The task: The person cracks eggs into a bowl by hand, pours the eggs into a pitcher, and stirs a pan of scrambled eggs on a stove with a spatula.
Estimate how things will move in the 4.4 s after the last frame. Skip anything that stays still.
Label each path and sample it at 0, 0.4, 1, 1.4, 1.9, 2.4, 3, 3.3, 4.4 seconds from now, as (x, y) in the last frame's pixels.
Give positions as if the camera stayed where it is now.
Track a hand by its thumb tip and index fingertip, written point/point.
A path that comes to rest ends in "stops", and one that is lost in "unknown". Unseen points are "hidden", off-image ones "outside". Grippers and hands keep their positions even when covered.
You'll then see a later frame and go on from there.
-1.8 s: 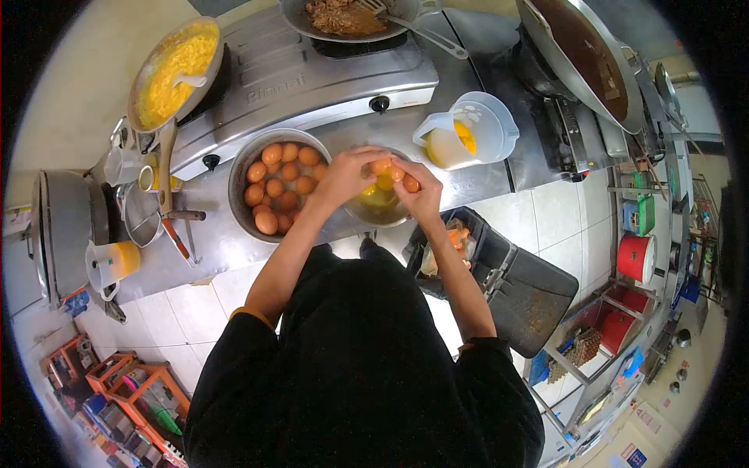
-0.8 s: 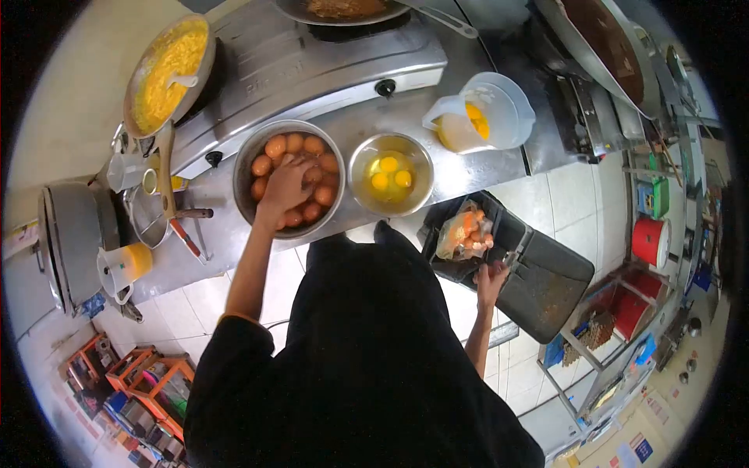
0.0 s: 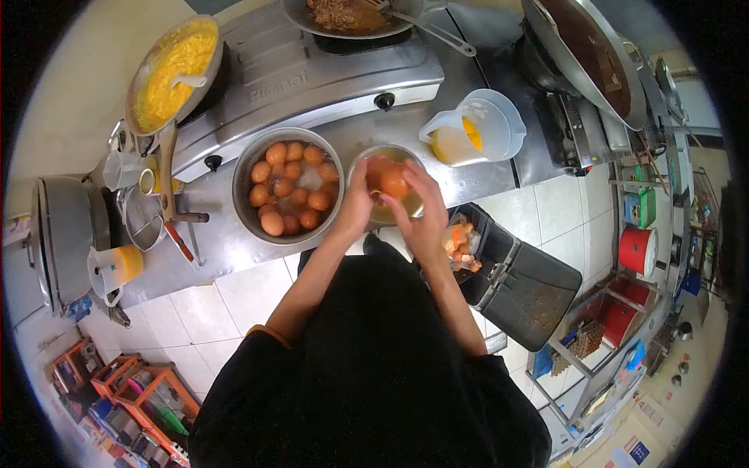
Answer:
brown egg: (396, 181) (400, 176) (394, 170) (391, 165) (464, 220) hidden hidden hidden hidden
brown egg: (376, 172) (378, 178) (372, 171) (373, 168) (377, 187) (301, 185) (293, 188) (296, 187) (398, 167)
brown egg: hidden hidden hidden hidden hidden hidden (268, 196) (276, 200) (368, 173)
left hand: (360, 156)/(388, 155) (369, 162)/(389, 168) (387, 186)/(381, 158) (387, 173)/(387, 148) (407, 204)/(403, 175) (310, 195)/(303, 179) (291, 198)/(297, 183) (277, 182)/(295, 178) (391, 180)/(383, 157)
right hand: (384, 196)/(400, 169) (393, 191)/(408, 165) (397, 185)/(390, 156) (401, 177)/(395, 155) (452, 217)/(472, 204) (466, 219)/(489, 203) (302, 202)/(292, 170) (300, 204)/(293, 170) (401, 184)/(399, 150)

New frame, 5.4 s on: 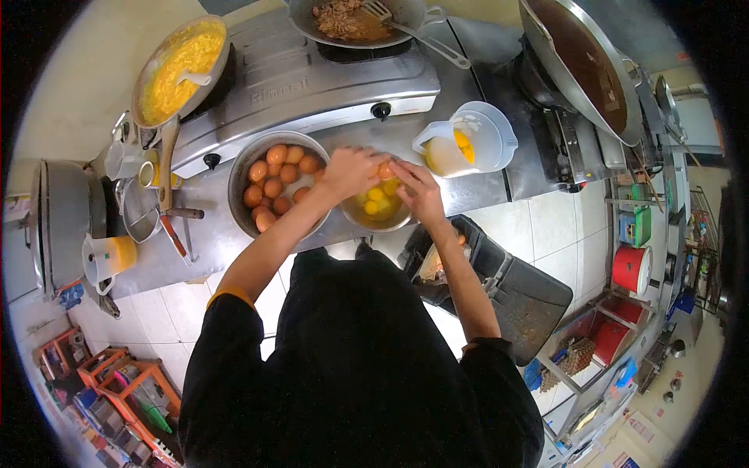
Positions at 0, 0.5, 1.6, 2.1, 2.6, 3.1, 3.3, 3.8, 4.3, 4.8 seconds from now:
brown egg: (386, 170) (455, 231) hidden hidden hidden hidden hidden hidden hidden hidden
brown egg: (366, 170) (389, 198) (298, 189) (368, 188) (403, 198) (407, 193) (407, 192) (443, 225) (469, 269) (350, 183)
brown egg: hidden hidden (265, 192) (331, 177) (378, 184) (387, 182) (388, 180) (438, 203) hidden hidden
brown egg: hidden hidden hidden hidden hidden hidden hidden hidden (287, 199) (333, 181)
left hand: (379, 178)/(388, 157) (410, 214)/(405, 193) (272, 179)/(286, 177) (308, 162)/(341, 155) (381, 199)/(376, 164) (383, 195)/(392, 169) (382, 191)/(394, 166) (433, 222)/(434, 189) (302, 203)/(305, 189) (315, 165)/(345, 161)
right hand: (401, 188)/(393, 163) (441, 227)/(463, 214) (301, 202)/(303, 173) (347, 202)/(377, 174) (384, 203)/(389, 170) (392, 195)/(393, 171) (394, 191)/(396, 169) (425, 213)/(448, 194) (460, 267)/(469, 263) (341, 201)/(366, 174)

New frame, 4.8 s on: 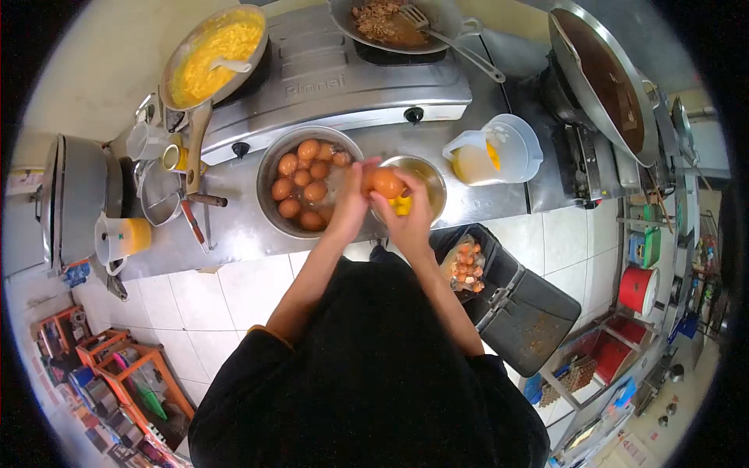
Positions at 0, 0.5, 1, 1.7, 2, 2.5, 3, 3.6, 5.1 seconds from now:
brown egg: (387, 183) (421, 178) (430, 189) (489, 275) (487, 272) (403, 175) (426, 180) (433, 189) (488, 260)
brown egg: (369, 179) (396, 169) (412, 178) (492, 255) hidden hidden hidden hidden hidden
brown egg: (315, 191) (315, 191) (315, 191) (315, 191) (319, 195) (381, 174) (402, 168) (416, 177) hidden
brown egg: (302, 178) (302, 178) (302, 178) (302, 178) (302, 178) (302, 178) (302, 178) (302, 178) (330, 176)
left hand: (352, 162)/(381, 161) (398, 167)/(400, 158) (409, 188)/(415, 161) (403, 211)/(399, 188) (330, 207)/(327, 188) (365, 156)/(388, 160) (409, 171)/(408, 150) (410, 188)/(418, 164) (327, 177)/(322, 153)
right hand: (377, 199)/(404, 175) (409, 187)/(428, 164) (416, 189)/(418, 164) (481, 258)/(512, 261) (478, 266)/(494, 261) (387, 192)/(413, 163) (410, 186)/(428, 158) (420, 190)/(423, 170) (476, 258)/(498, 252)

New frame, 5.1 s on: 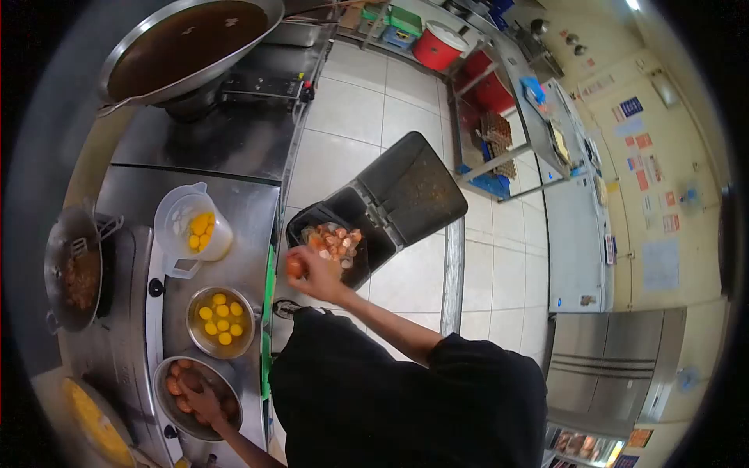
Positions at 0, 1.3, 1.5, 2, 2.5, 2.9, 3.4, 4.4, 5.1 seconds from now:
brown egg: (295, 267) (199, 323) (203, 315) (211, 309) (356, 262) (219, 322) (189, 349) (210, 315) (321, 266)
brown egg: (193, 384) (170, 379) (173, 369) (164, 360) hidden hidden hidden hidden hidden
brown egg: hidden (198, 415) (198, 415) (198, 415) (201, 407) (182, 402) (183, 367) (190, 335) (294, 261)
left hand: (197, 380)/(178, 376) (199, 345)/(181, 332) (203, 338)/(185, 326) (190, 328)/(174, 320) (207, 393)/(192, 391) (180, 396)/(175, 382) (174, 362)/(178, 343) (208, 329)/(187, 315) (292, 304)/(261, 268)
right hand: (290, 279)/(290, 253) (204, 340)/(180, 330) (205, 331)/(186, 324) (208, 319)/(186, 306) (343, 261)/(352, 249) (227, 337)/(211, 310) (200, 364)/(182, 338) (210, 322)/(189, 319) (296, 264)/(313, 233)

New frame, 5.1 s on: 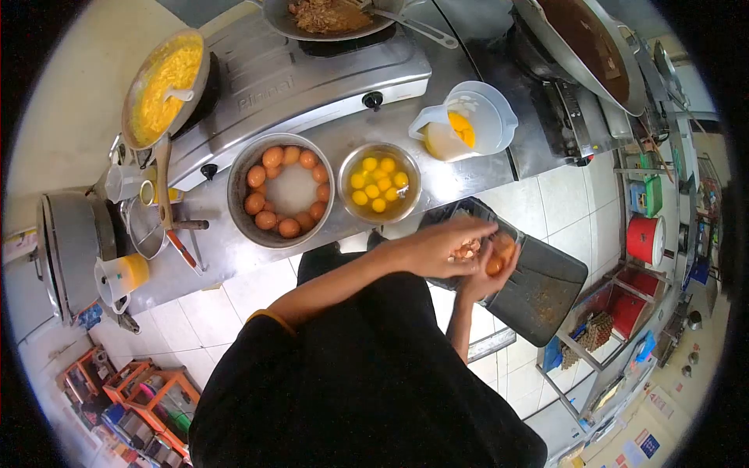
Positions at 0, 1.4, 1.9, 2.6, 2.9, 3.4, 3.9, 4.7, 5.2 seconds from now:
white spatula: (178, 94) (141, 94) (153, 103) (152, 116) (132, 132) (162, 100) (154, 90) (144, 93) (152, 123)
wooden-handled frying pan of scrambled eggs: (165, 89) (148, 101) stops
left hand: (474, 266)/(495, 224) (155, 184)/(172, 174) stops
right hand: (487, 243)/(517, 245) (142, 76)/(142, 76) (158, 100)/(160, 91) (158, 111)/(162, 103) (124, 114)/(135, 108) (166, 96)/(173, 92) (164, 82)/(160, 79) (149, 95)/(155, 87) (157, 121)/(159, 111)

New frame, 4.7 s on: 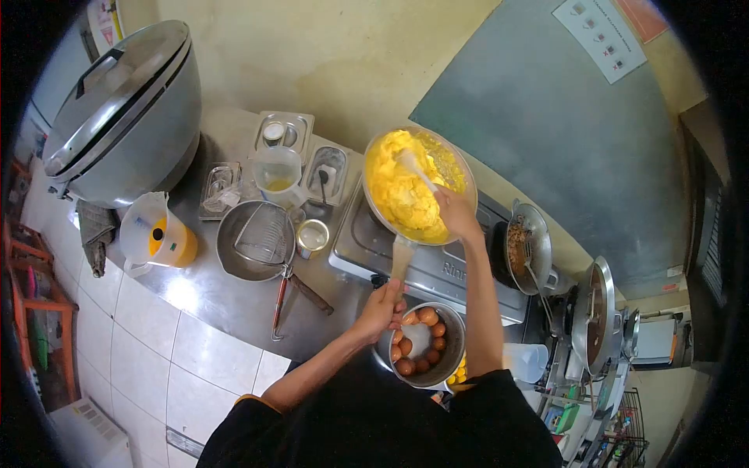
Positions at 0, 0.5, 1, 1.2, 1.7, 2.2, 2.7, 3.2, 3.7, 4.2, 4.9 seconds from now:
white spatula: (418, 171) (424, 223) (445, 211) (457, 208) (466, 186) (437, 205) (406, 181) (427, 220) (423, 159) (414, 174) (437, 223)
right hand: (436, 195)/(434, 186) (451, 247)/(445, 232) (471, 235)/(467, 222) (486, 231)/(480, 218) (482, 197)/(486, 192) (490, 228)/(477, 209) (424, 208)/(424, 194) (466, 249)/(457, 228) (442, 191)/(441, 172) (437, 209)/(431, 191) (476, 247)/(464, 228)

